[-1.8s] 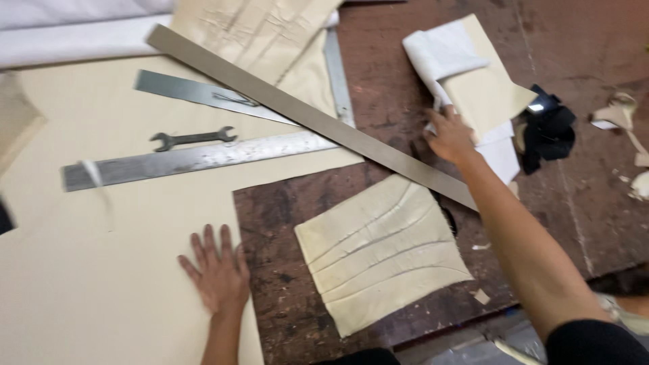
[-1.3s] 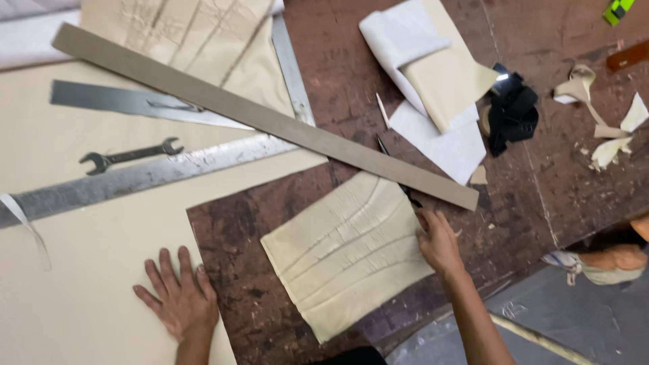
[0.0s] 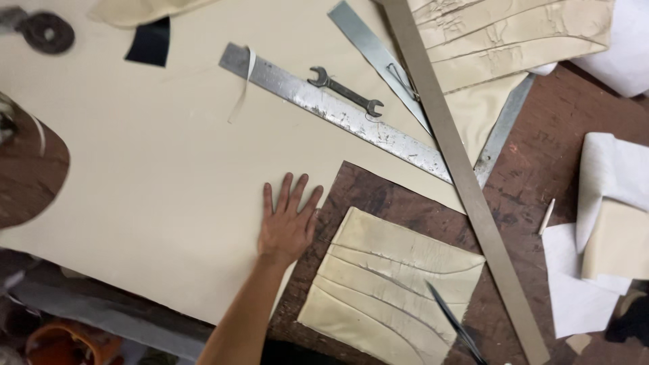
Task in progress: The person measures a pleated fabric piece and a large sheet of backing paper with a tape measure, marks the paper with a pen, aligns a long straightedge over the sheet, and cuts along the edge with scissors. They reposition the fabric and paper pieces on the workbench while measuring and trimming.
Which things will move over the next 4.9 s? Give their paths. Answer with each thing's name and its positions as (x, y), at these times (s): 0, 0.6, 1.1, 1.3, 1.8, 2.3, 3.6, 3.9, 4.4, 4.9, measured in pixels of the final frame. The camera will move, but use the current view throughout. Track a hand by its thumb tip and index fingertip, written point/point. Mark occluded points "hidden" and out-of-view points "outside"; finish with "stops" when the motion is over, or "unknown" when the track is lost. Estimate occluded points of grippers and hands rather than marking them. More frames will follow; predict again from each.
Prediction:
black tailor scissors: hidden (364, 182) (358, 177) (348, 171) (320, 158) (299, 149) (235, 123) (223, 116) (205, 110) (208, 113)

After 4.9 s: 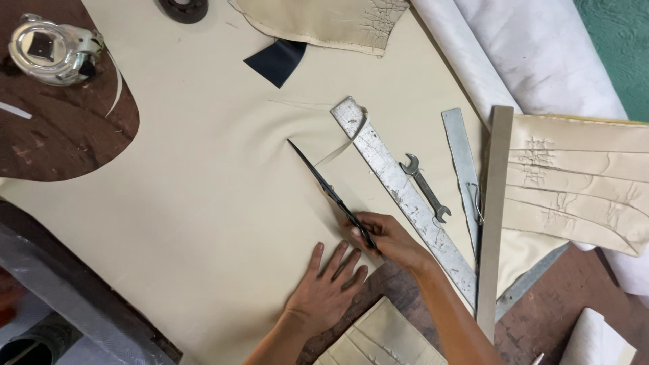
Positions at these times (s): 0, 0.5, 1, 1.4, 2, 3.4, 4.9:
black tailor scissors: (331, 192) (357, 230) outside outside outside (64, 330) (127, 279)
left hand: (349, 298)/(361, 268) (344, 294)/(359, 265) (261, 246)/(291, 231) (136, 236)/(169, 217) (96, 266)/(146, 241) (68, 274)/(113, 261) (60, 266)/(108, 259)
right hand: (351, 230)/(345, 229) (370, 271)/(362, 270) outside outside outside outside/(7, 354) (64, 319)/(77, 302)

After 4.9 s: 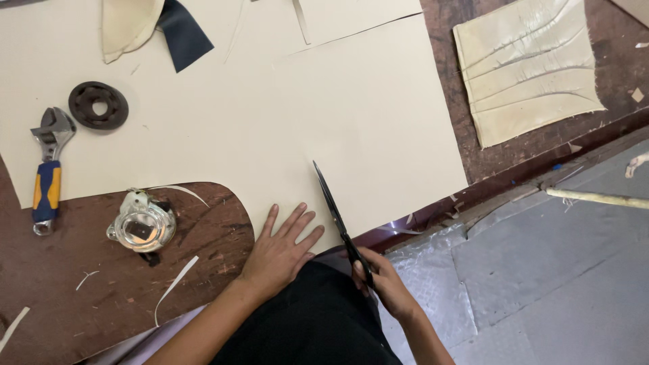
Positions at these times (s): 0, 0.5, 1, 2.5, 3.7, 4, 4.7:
black tailor scissors: (340, 223) (329, 198) (321, 178) (298, 119) (494, 93) (454, 38) (332, 17)
left hand: (314, 257)/(321, 229) (305, 255)/(320, 228) (302, 252)/(319, 229) (307, 254)/(319, 230) (393, 150)/(369, 109) (351, 98)/(318, 76) (347, 87)/(308, 71)
right hand: (353, 262)/(343, 258) (344, 241)/(333, 239) (334, 221)/(325, 220) (312, 167)/(304, 170) (491, 135)/(480, 136) (482, 62)/(475, 71) (370, 6)/(370, 18)

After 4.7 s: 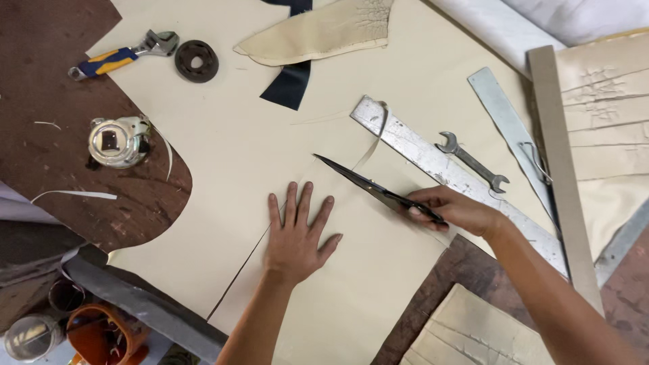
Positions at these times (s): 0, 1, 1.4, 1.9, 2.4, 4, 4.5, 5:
white marking pen: outside outside outside (572, 335) (476, 329) hidden hidden hidden
black tailor scissors: (377, 190) (456, 279) (478, 347) (474, 343) (474, 343) (474, 343) (474, 343) (468, 339)
rectangular cream sheet piece with white back: (335, 279) (335, 279) (335, 279) (341, 286) (343, 278) hidden (186, 166) (443, 296)
left hand: (338, 237)/(328, 197) (340, 253)/(329, 214) (387, 331)/(400, 294) (279, 313)/(276, 277) (276, 280)/(262, 248) (235, 160)/(247, 145) (242, 168)/(255, 155) unknown
right hand: (412, 213)/(406, 219) (449, 333)/(445, 320) outside unknown

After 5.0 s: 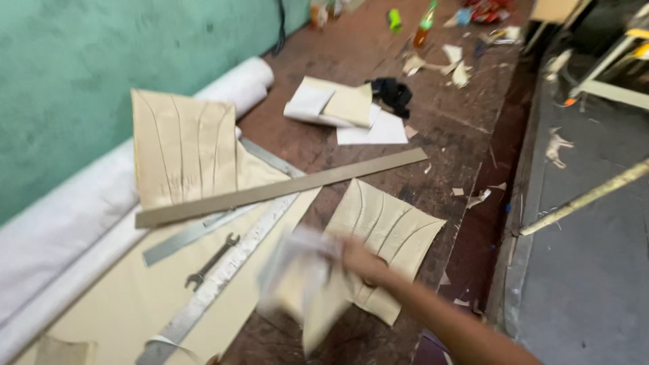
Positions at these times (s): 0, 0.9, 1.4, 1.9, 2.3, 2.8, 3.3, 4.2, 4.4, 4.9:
white marking pen: hidden (406, 204) (411, 176) hidden hidden hidden hidden hidden hidden hidden
black tailor scissors: (335, 262) (331, 271) (290, 338) stops
square pleated cream fabric panel: (387, 243) (373, 248) (378, 221) (347, 217) (289, 363) outside outside hidden hidden hidden
rectangular cream sheet piece with white back: (304, 284) (348, 129) stops
tapered cream fabric piece: (66, 353) (66, 353) (66, 353) (66, 353) (66, 353) (66, 353) (66, 353) (66, 353) (66, 353) outside
right hand: (322, 242)/(321, 240) (396, 218)/(399, 212) (405, 192)/(402, 194) (344, 205)/(338, 198) (319, 334)/(310, 322) outside outside outside outside/(271, 356) outside

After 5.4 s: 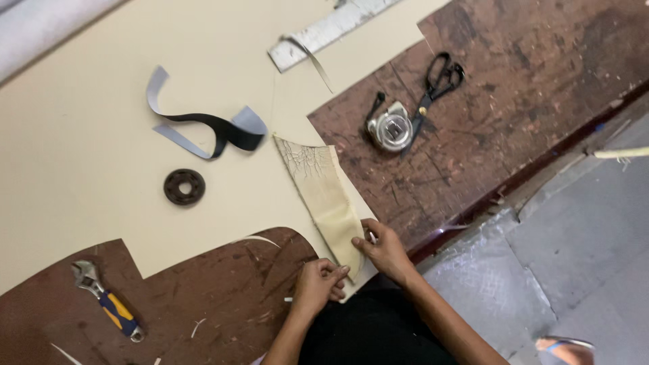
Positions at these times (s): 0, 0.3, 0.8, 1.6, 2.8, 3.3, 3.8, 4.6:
tapered cream fabric piece: (324, 203) (329, 211) (325, 213) (327, 210) (321, 193) (343, 210) (364, 227) (317, 211)
left hand: (345, 265)/(340, 272) (324, 232)/(305, 198) (332, 229)/(305, 182) (308, 181)/(289, 148) (283, 169)/(268, 151) unknown
right hand: (353, 239)/(355, 222) (358, 240)/(361, 212) (361, 264)/(359, 223) (359, 272)/(354, 221) (317, 227)/(306, 190) unknown

